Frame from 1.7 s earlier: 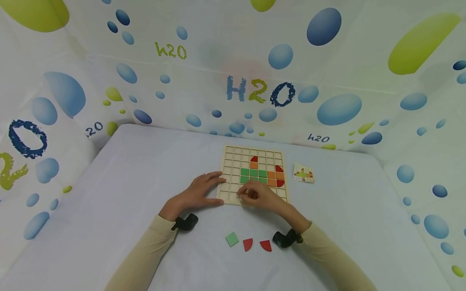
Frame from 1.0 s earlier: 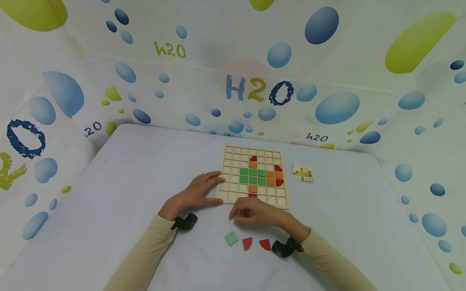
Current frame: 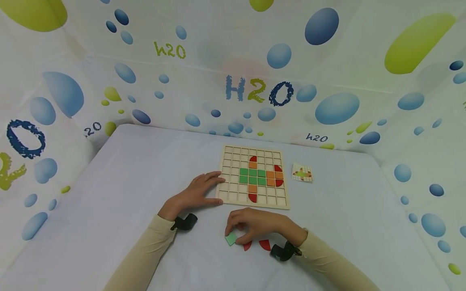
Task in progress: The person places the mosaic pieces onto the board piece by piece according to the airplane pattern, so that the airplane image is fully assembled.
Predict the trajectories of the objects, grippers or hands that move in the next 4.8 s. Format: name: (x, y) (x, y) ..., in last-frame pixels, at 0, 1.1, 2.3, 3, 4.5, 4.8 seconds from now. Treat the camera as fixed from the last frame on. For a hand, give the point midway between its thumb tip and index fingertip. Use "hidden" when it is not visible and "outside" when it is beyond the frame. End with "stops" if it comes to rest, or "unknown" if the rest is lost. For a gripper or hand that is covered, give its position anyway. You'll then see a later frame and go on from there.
green square mosaic tile: (231, 238) (234, 214) (239, 189) (237, 180) stops
right hand: (226, 240) (228, 216) (233, 190) (232, 181) (231, 183) (232, 189)

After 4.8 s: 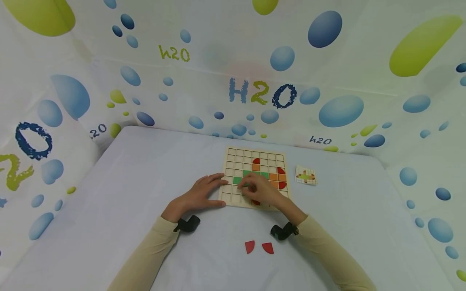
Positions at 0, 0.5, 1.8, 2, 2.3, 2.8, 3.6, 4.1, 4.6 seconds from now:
red quarter-circle mosaic tile: (250, 247) (250, 247) (250, 247) (250, 247) (248, 241) (245, 235) (242, 214) (242, 202) (241, 194)
right hand: (234, 191) (234, 204) (243, 247) (243, 248) (241, 246) (238, 240) (235, 217) (234, 204) (233, 196)

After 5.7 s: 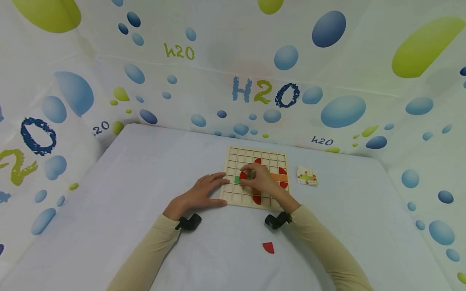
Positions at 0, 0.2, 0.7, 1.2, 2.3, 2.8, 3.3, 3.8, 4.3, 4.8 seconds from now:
right hand: (234, 176) (234, 174) (234, 175) (234, 175) (237, 177) (241, 183) (242, 195) (245, 205) (253, 232) (260, 245)

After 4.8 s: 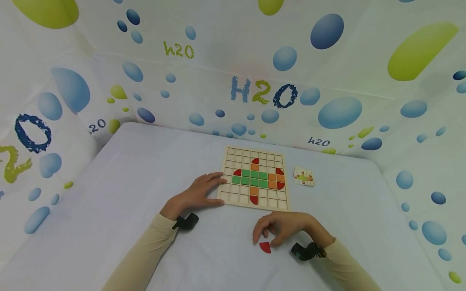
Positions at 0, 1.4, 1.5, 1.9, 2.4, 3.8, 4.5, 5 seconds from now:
red quarter-circle mosaic tile: (266, 247) (258, 241) (258, 240) (256, 235) (251, 224) (239, 197) (235, 186) (232, 179)
right hand: (257, 244) (252, 243) (251, 242) (249, 238) (245, 227) (233, 199) (229, 187) (226, 180)

